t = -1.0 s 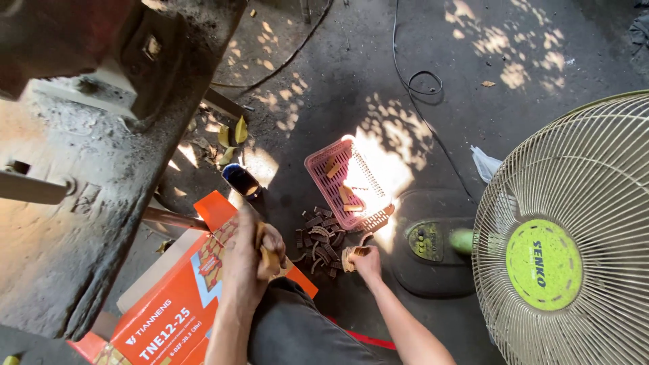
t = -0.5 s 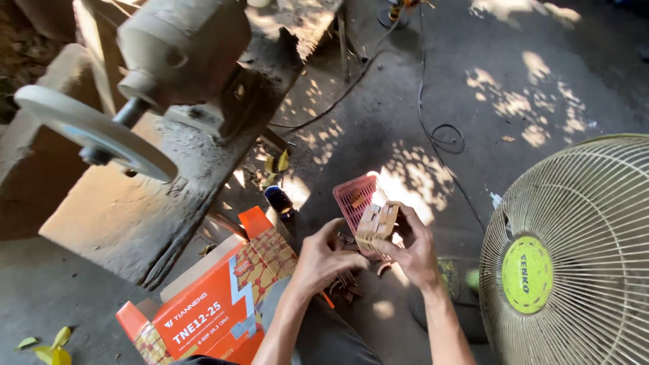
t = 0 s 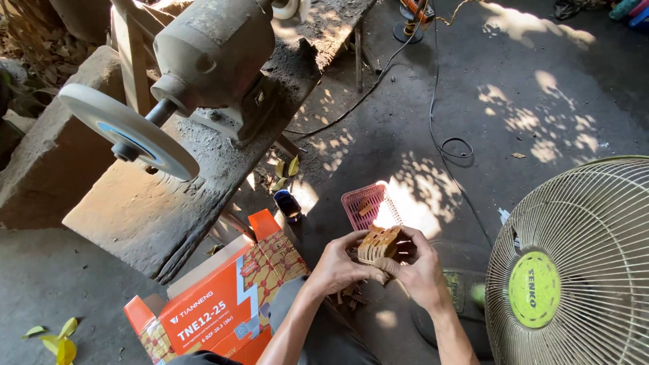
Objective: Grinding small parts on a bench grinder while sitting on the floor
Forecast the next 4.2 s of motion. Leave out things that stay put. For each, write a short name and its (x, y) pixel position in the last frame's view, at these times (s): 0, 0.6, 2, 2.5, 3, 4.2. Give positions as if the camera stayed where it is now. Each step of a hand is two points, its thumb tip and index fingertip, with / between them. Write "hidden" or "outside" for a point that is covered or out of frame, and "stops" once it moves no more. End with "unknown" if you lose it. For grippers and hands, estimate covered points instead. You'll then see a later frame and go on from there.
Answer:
stack of small curved brown pads: (379, 246) (378, 263) (367, 261) (386, 233) (381, 260) (379, 265)
left hand: (384, 282)/(373, 235) (383, 272)/(381, 262) (360, 273)/(363, 275) unknown
right hand: (379, 266)/(390, 229) (390, 257)/(383, 245) (374, 246)/(376, 238) (373, 229)/(378, 226) (387, 244)/(391, 240) (392, 266)/(390, 266)

